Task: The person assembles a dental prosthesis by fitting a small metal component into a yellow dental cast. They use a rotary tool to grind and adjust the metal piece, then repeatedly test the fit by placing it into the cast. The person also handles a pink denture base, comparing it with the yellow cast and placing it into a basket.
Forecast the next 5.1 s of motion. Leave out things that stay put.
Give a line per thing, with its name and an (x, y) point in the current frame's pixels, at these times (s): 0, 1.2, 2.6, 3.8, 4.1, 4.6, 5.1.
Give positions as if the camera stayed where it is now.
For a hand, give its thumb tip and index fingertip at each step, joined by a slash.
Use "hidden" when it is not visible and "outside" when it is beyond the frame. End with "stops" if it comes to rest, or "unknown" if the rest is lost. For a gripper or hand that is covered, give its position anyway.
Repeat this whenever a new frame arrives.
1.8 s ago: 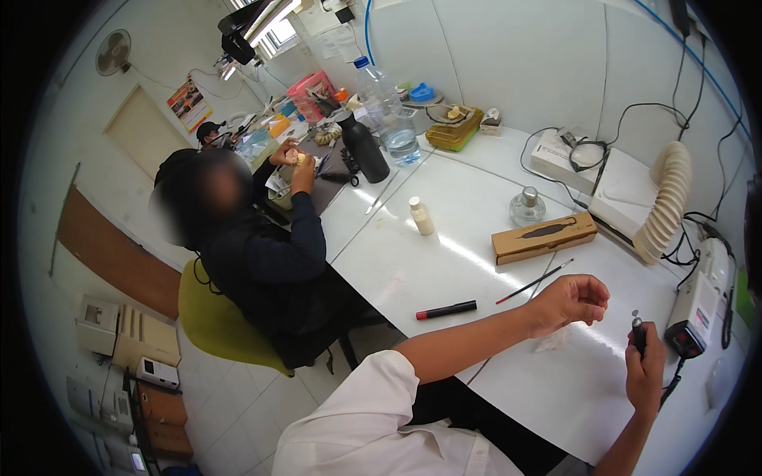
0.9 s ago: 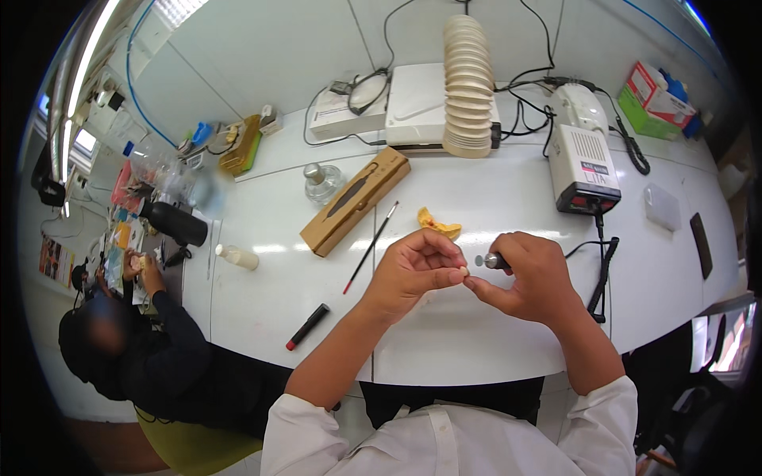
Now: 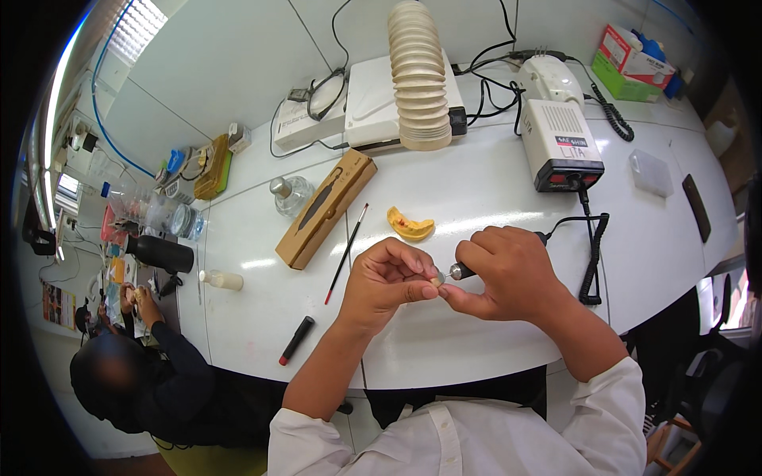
rotary handpiece with grinding disc: (468, 268) (461, 276) (463, 283) stops

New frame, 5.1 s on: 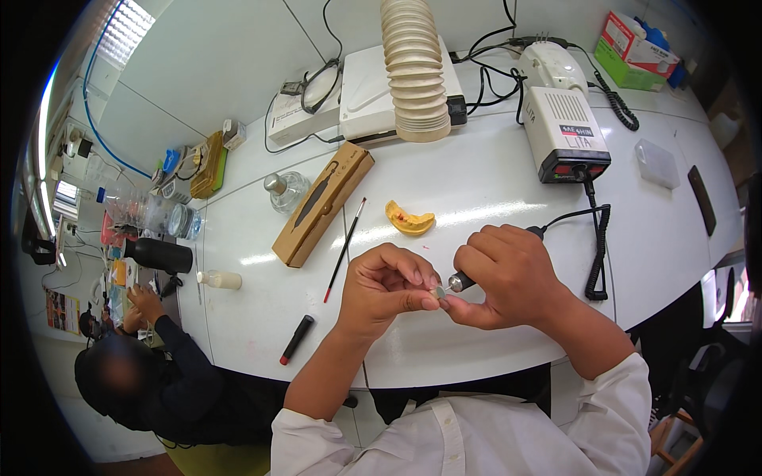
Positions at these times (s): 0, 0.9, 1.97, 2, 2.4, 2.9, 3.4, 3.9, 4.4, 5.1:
rotary handpiece with grinding disc: (464, 280) (471, 273) (490, 250) (491, 251) (475, 261) (469, 267) (468, 267) (467, 266) (482, 257) (488, 249)
small dental crown piece: (435, 293) (439, 289) (461, 272) (462, 273) (448, 274) (440, 283) (439, 280) (440, 281) (458, 271) (459, 268)
left hand: (435, 307)/(409, 280) (430, 293)/(433, 281) (454, 276)/(452, 266) (454, 277)/(452, 267) (436, 279)/(436, 267) (432, 283)/(429, 274) (434, 283)/(428, 272) (433, 283)/(427, 274) (447, 277)/(446, 264) (450, 270)/(447, 258)
right hand: (446, 296)/(478, 275) (444, 297)/(477, 269) (463, 268)/(494, 252) (463, 268)/(493, 253) (451, 280)/(480, 262) (449, 287)/(475, 266) (448, 286)/(474, 265) (449, 287)/(474, 266) (463, 276)/(486, 260) (466, 263)/(491, 249)

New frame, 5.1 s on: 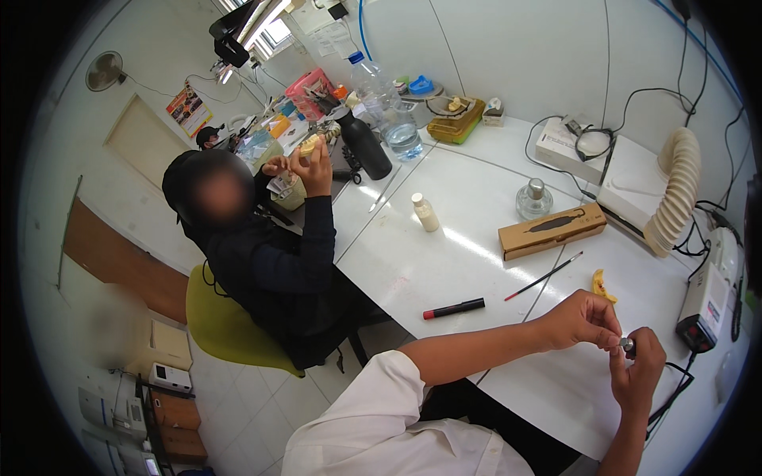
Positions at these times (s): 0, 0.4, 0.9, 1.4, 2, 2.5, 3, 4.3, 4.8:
small dental crown piece: (618, 345) (618, 344) (618, 343) (617, 343) (618, 339) (619, 339) (617, 340) (602, 341) (600, 343)
left hand: (614, 342)/(615, 334) (613, 343)/(614, 336) (611, 341)/(613, 334) (613, 342)/(612, 335) (614, 337)/(614, 330) (615, 340)/(616, 332) (610, 341)/(614, 332) (595, 341)/(598, 333) (593, 344)/(597, 334)
right hand: (614, 346)/(629, 349) (612, 346)/(630, 349) (613, 345)/(631, 347) (613, 346)/(631, 348) (615, 341)/(632, 345) (617, 340)/(633, 344) (612, 342)/(630, 347) (598, 351)/(619, 348) (597, 352)/(618, 349)

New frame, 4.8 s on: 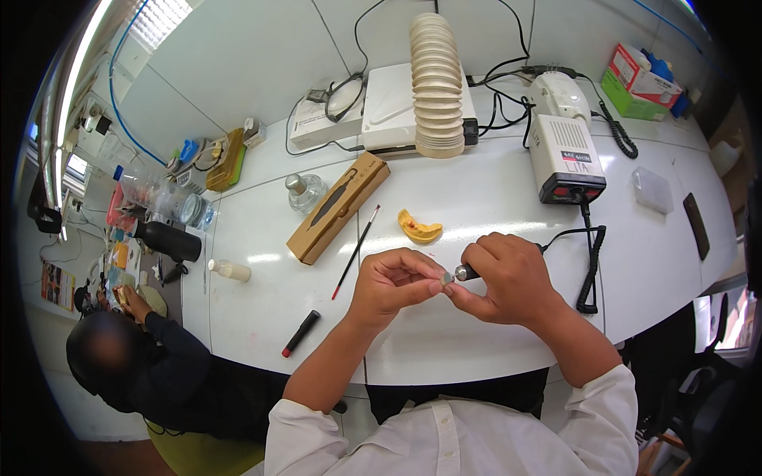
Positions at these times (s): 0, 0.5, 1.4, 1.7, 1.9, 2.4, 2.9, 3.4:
rotary handpiece with grinding disc: (469, 271) (471, 270) (490, 258) (490, 256) (492, 254) (493, 254) (491, 255) (500, 253)
small dental crown piece: (443, 282) (449, 280) (463, 272) stops
left hand: (436, 288)/(431, 277) (441, 286)/(436, 276) (455, 277)/(453, 265) (456, 278)/(460, 266) (455, 279)/(455, 263) (459, 274)/(454, 264) (456, 280)/(453, 266) (460, 276)/(450, 261)
right hand: (451, 289)/(474, 271) (458, 285)/(479, 270) (470, 270)/(492, 259) (462, 271)/(492, 257) (461, 271)/(495, 256) (463, 273)/(495, 255) (462, 274)/(493, 255) (474, 265)/(499, 252)

